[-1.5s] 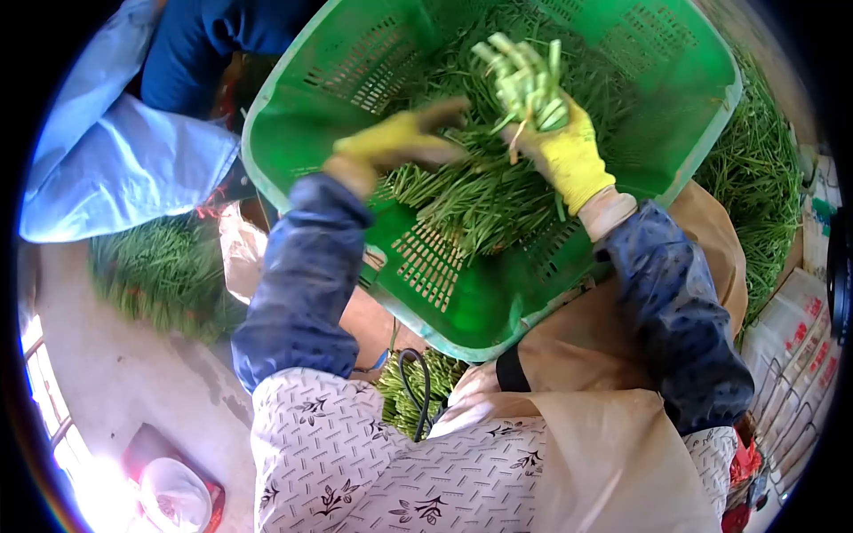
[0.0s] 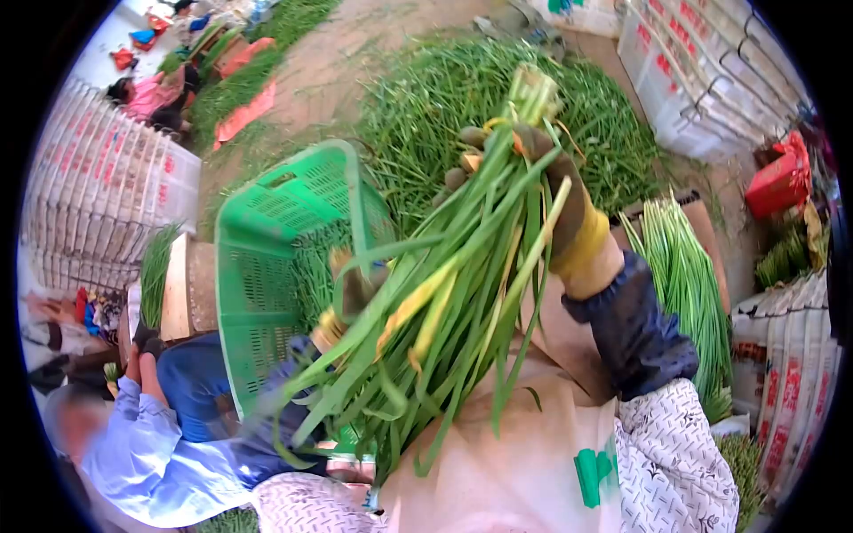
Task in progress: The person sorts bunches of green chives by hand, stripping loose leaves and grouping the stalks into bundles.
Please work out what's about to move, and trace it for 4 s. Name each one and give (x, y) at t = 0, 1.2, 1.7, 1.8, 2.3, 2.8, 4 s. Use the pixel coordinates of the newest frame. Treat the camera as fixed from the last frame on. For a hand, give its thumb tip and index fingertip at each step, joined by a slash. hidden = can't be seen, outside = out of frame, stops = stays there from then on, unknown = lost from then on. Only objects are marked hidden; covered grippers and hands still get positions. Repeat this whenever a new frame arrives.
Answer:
bunch of green chives: (453, 273) (451, 276) (473, 229) (462, 247) (556, 99) (592, 21) (495, 142)
left hand: (383, 262)/(419, 271) (480, 282)/(489, 250) (516, 196)/(504, 215) (501, 216)/(481, 210) (403, 242)/(381, 186) (514, 313)/(533, 240) (511, 152)/(533, 153)
right hand: (523, 127)/(478, 136) (485, 285)/(479, 203) (474, 253)/(471, 168) (467, 250)/(463, 169) (535, 130)/(520, 104) (553, 11)/outside (564, 226)/(537, 219)

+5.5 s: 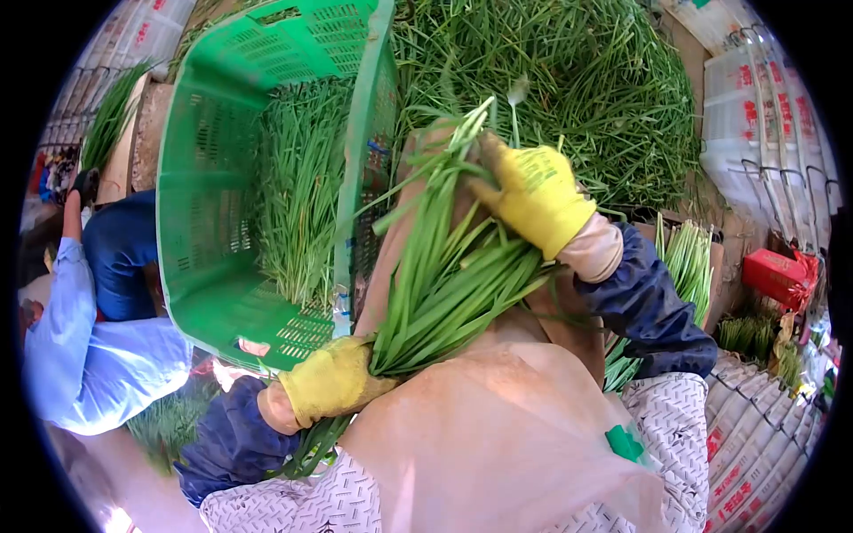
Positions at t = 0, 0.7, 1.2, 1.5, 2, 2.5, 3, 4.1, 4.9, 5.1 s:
bunch of green chives: (433, 286) (462, 296) (402, 233) (400, 220) (416, 235) (444, 248) (446, 255) (420, 244) (420, 242) (416, 231)
left hand: (405, 380)/(396, 347) (393, 385)/(385, 336) (363, 334)/(354, 317) (376, 347)/(371, 317) (402, 375)/(416, 337) (408, 381)/(413, 327) (431, 372)/(426, 312) (391, 366)/(393, 328) (379, 378)/(384, 365) (373, 366)/(382, 349)
right hand: (476, 181)/(490, 149) (445, 160)/(464, 122) (640, 42)/(644, 45) (546, 188)/(555, 131) (555, 187)/(574, 128) (677, 136)/(659, 122) (621, 113)/(619, 110) (685, 80)/(676, 68) (621, 117)/(636, 108) (556, 182)/(558, 127)

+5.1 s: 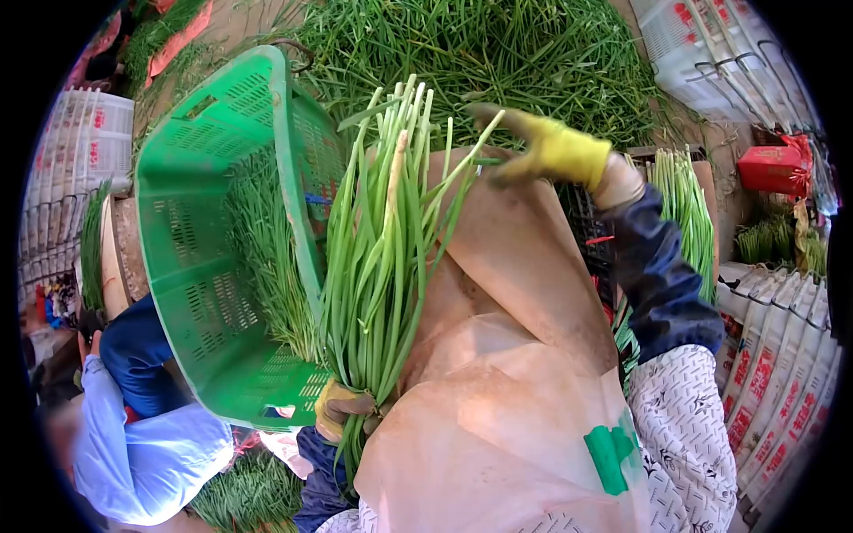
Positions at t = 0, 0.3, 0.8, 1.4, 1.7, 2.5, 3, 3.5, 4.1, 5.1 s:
bunch of green chives: (377, 266) (368, 265) (378, 271) (401, 287) (402, 284) (398, 289) (403, 299) (411, 289) (360, 259) (433, 276)
left hand: (375, 404)/(380, 386) (355, 399)/(370, 391) (368, 395)/(383, 381) (400, 404)/(400, 357) (399, 405)/(400, 362) (402, 413)/(410, 392) (406, 419)/(413, 377) (410, 426)/(389, 350) (333, 381)/(328, 322) (342, 359)/(368, 315)
right hand: (492, 168)/(479, 110) (488, 131)/(482, 119) (428, 139)/(412, 117) (439, 126)/(451, 101) (541, 70)/(548, 55) (476, 240)/(458, 200) (492, 302)/(481, 266) (524, 187)/(512, 200) (547, 274)/(527, 268) (626, 168)/(628, 129)

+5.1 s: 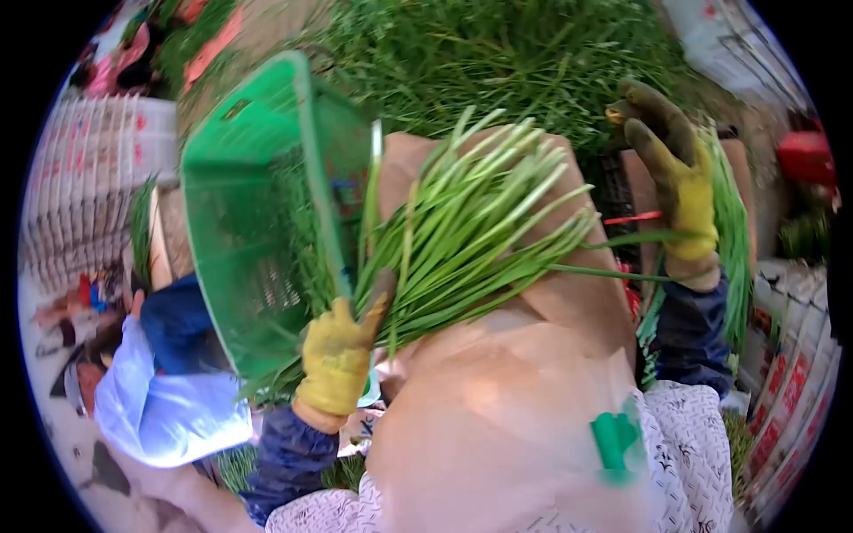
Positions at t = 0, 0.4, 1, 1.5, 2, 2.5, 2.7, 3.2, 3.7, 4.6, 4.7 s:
bunch of green chives: (446, 253) (431, 270) (449, 256) (439, 232) (435, 219) (432, 227) (422, 227) (413, 223) (433, 215) (426, 215) (427, 218)
left hand: (358, 329)/(382, 288) (354, 331)/(377, 288) (371, 342)/(363, 289) (397, 324)/(366, 266) (397, 327)/(367, 269) (399, 325)/(365, 267) (392, 325)/(363, 267) (384, 327)/(363, 270) (378, 334)/(368, 275) (380, 327)/(360, 268) (381, 327)/(358, 268)
right hand: (622, 131)/(622, 92) (434, 216)/(403, 213) (604, 64)/(616, 51) (523, 201)/(532, 159) (588, 61)/(589, 65) (561, 162)/(555, 146) (542, 170)/(539, 151) (443, 180)/(443, 157) (592, 18)/(595, 23) unknown

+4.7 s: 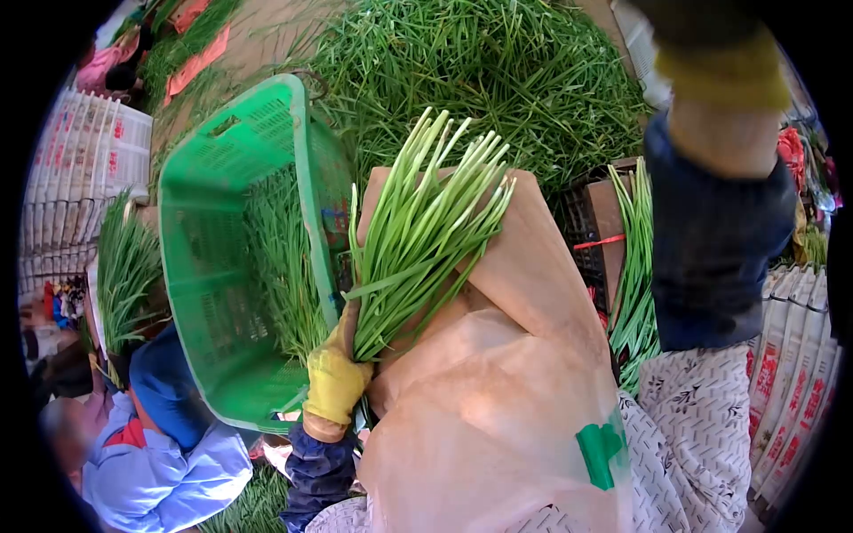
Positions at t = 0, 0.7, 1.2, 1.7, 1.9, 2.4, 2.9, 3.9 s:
bunch of green chives: (416, 247) (422, 269) (465, 195) (518, 52) (414, 189) (357, 258) (366, 237) (389, 245)
left hand: (371, 352)/(350, 292) (384, 354)/(353, 294) (452, 298)/(446, 223) (233, 220)/(287, 129) (243, 247)/(298, 147) (257, 264)/(294, 183) (332, 202)/(337, 149) (276, 193)/(321, 144)
right hand: outside (464, 258)/(455, 312) (521, 143)/(418, 161) (510, 56)/(462, 55) (448, 239)/(429, 162) (412, 301)/(393, 215) (239, 178)/(265, 173) (397, 200)/(391, 190)

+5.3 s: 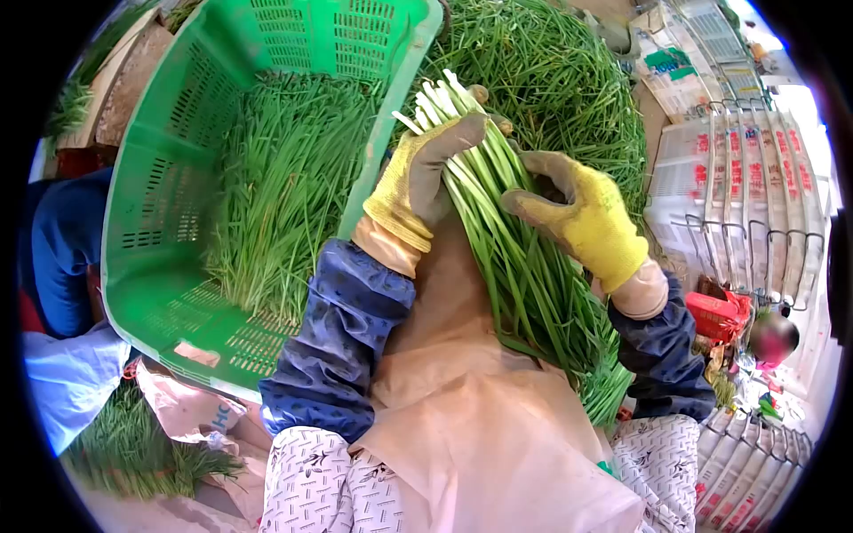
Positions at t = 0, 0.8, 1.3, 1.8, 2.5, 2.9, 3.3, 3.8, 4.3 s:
bunch of green chives: (513, 233) (589, 194) (511, 229) (514, 227) (521, 240) (515, 231) (547, 250) (584, 285) (572, 284)
left hand: (470, 109)/(493, 103) (464, 110)/(506, 82) (467, 118)/(489, 105) (485, 123)/(498, 109) (470, 113)/(485, 106) (478, 126)/(495, 115) (499, 149)/(519, 132) (582, 165)/(600, 171) (558, 161)/(577, 159)
right hand: (518, 196)/(524, 163) (547, 215)/(590, 147) (507, 185)/(514, 159) (485, 131)/(479, 91) (478, 200)/(482, 193) (607, 42)/(571, 38) (639, 149)/(643, 119) (605, 169)/(598, 153) (612, 249)/(607, 239)

